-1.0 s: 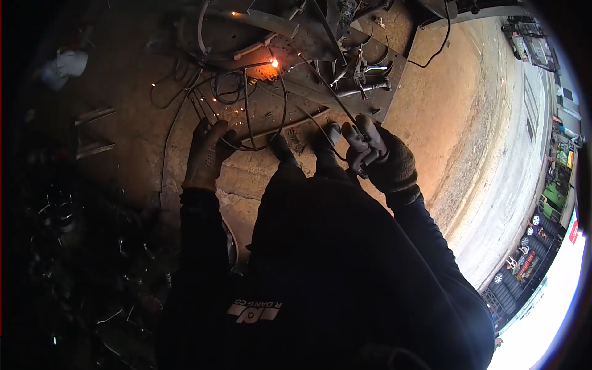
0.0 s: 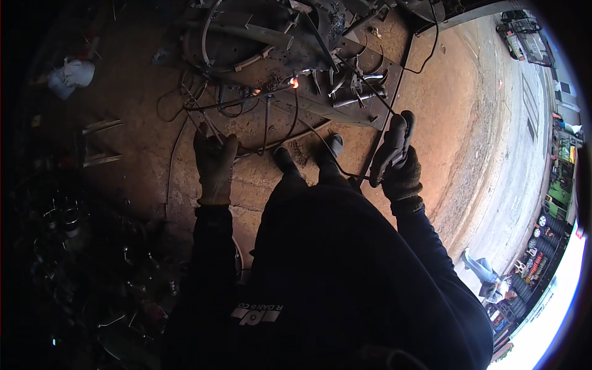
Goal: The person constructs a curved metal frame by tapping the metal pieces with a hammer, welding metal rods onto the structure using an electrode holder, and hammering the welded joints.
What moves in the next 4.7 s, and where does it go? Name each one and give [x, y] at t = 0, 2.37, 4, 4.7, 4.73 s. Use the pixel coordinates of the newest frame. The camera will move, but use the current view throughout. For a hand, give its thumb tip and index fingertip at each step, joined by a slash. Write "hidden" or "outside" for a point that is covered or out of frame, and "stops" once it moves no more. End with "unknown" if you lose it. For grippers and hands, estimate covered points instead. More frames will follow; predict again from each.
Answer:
curved metal rod frame: [242, 116] [214, 78] [216, 73] [236, 91] [234, 90]
welding electrode holder: [392, 143] [361, 131] [361, 134] [380, 123] [382, 123]
left hand: [233, 139]/[205, 123] [219, 114]/[216, 79] [226, 110]/[215, 80] [223, 121]/[189, 96] [223, 121]/[188, 97]
right hand: [380, 156]/[391, 145] [361, 141]/[358, 121] [355, 144]/[352, 126] [376, 144]/[382, 126] [376, 144]/[384, 127]

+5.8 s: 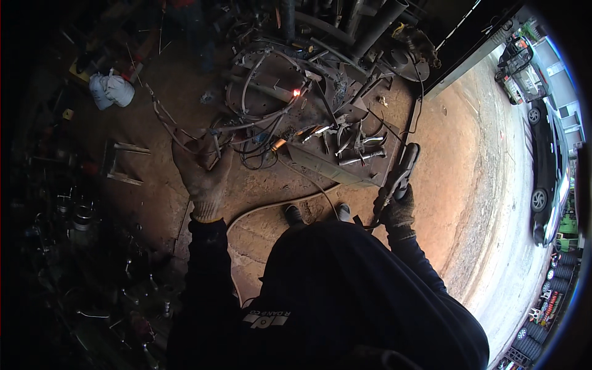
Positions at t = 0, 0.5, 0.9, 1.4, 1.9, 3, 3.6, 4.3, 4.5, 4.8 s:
curved metal rod frame: [231, 125] [229, 119] [219, 116] [208, 113] [212, 122] [221, 153] [235, 126] [243, 117] [255, 133] [261, 132]
welding electrode holder: [400, 174] [403, 167] [405, 164] [408, 162] [406, 156] hidden [412, 25] stops
left hand: [230, 149]/[187, 127] [220, 148]/[196, 127] [221, 150]/[184, 125] [220, 148]/[172, 116] [218, 162]/[189, 119] [216, 180]/[174, 162] [234, 149]/[192, 135] [244, 162]/[217, 124] [231, 162]/[203, 130] [237, 155]/[232, 133]
right hand: [383, 190]/[392, 182] [386, 188]/[396, 175] [389, 183]/[398, 173] [395, 180]/[403, 171] [394, 172]/[401, 167] outside [361, 91]/[354, 82] [245, 144]/[251, 134] [257, 154]/[257, 138] [263, 172]/[257, 147]

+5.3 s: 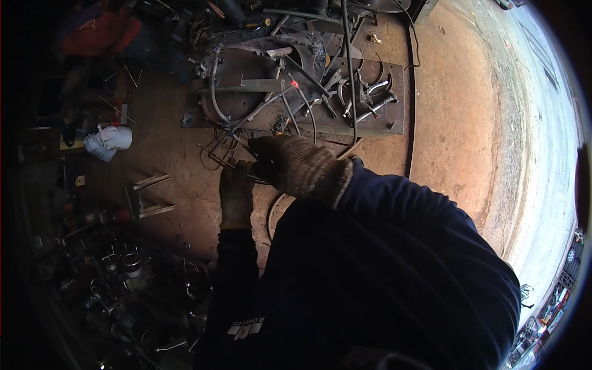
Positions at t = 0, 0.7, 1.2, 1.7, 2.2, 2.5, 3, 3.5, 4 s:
curved metal rod frame: [264, 129] [283, 144] [283, 147] [287, 140] [307, 143] [303, 147] [312, 146] stops
metal-handled hammer: [298, 68] [317, 70] [332, 67] [357, 85] [338, 105] [333, 107] [319, 118] [321, 123] [324, 128]
left hand: [249, 167]/[240, 157] [261, 165]/[267, 164] [258, 165]/[264, 162] [262, 156]/[269, 157] [285, 159]/[289, 156] [282, 159]/[288, 156] [291, 154]/[297, 152] [293, 157]/[298, 156] [293, 160]/[298, 157]
right hand: [256, 167]/[258, 147] [312, 82]/[318, 68] [337, 94]/[334, 96] [356, 112]/[351, 118] [343, 129]/[343, 135] [339, 128]/[338, 132] [326, 137]/[326, 139] [322, 141]/[320, 140] [325, 138]/[324, 144]

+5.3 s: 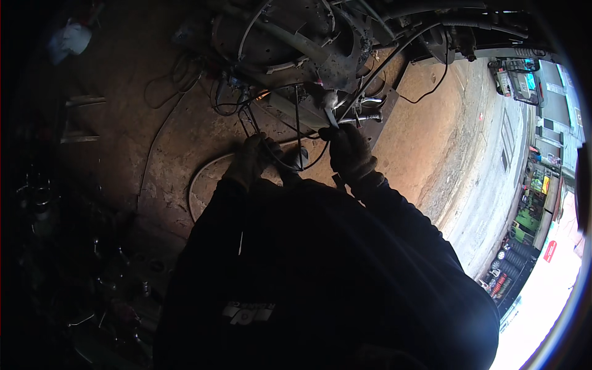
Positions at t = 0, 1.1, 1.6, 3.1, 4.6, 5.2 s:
curved metal rod frame: [282, 125] [338, 100] [319, 105] [306, 106] [373, 117] [336, 82]
metal-handled hammer: [329, 111] [377, 115] [353, 109] [318, 108] [362, 104] [368, 109]
left hand: [258, 135]/[265, 136] [301, 120]/[346, 65] [300, 143]/[338, 120] [287, 146]/[326, 134] [349, 196]/[396, 195] [300, 126]/[307, 86]
right hand: [334, 132]/[325, 131] [361, 139]/[356, 134] [359, 134]/[344, 136] [324, 133]/[314, 129] [357, 127]/[343, 127] [363, 129]/[348, 129]

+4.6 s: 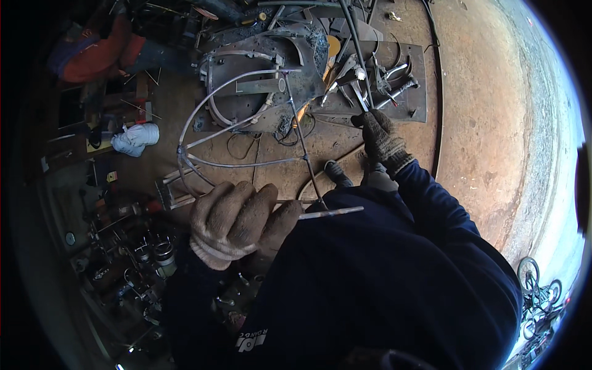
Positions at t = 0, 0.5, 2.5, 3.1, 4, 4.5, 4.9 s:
curved metal rod frame: [250, 148] [240, 131] [310, 150] [310, 149] [298, 148] [262, 147] [260, 123]
metal-handled hammer: [357, 91] [369, 91] [315, 125] [310, 126] [326, 113] [390, 87] [407, 92]
left hand: [288, 207]/[301, 199] [247, 168]/[206, 160] [295, 155]/[291, 154] [294, 154]/[289, 154] [284, 158]/[269, 154] [234, 161]/[215, 142] [230, 148]/[205, 123]
right hand: [364, 117]/[356, 122] [373, 114]/[365, 120] [327, 144]/[330, 145] [327, 146]/[324, 141] [340, 143]/[333, 141] [388, 121]/[376, 122] [398, 125]/[388, 122]

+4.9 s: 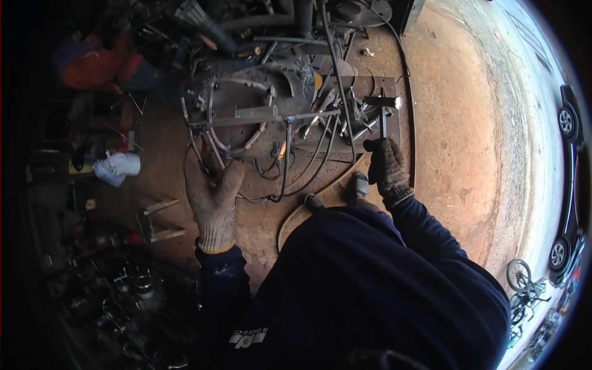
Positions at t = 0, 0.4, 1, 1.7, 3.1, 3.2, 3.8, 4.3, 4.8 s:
curved metal rod frame: [259, 143] [275, 123] [280, 126] [246, 149] [247, 145] stops
metal-handled hammer: [383, 117] [393, 121] [398, 125] [333, 144] [325, 136] [321, 139] [305, 148] [332, 139] [332, 138]
left hand: [231, 164]/[207, 142] [260, 146]/[211, 105] [277, 169]/[303, 169] [266, 191]/[284, 186] [274, 195]/[282, 178] [273, 195]/[279, 180] [271, 200]/[278, 186] [274, 204]/[281, 189] [271, 205]/[281, 188]
right hand: [377, 146]/[368, 145] [379, 154]/[377, 144] [391, 148]/[380, 151] [341, 166]/[334, 172] [332, 157]/[324, 163] [332, 158]/[324, 165] [316, 173]/[312, 175] [337, 159]/[330, 169] [336, 164]/[332, 171]

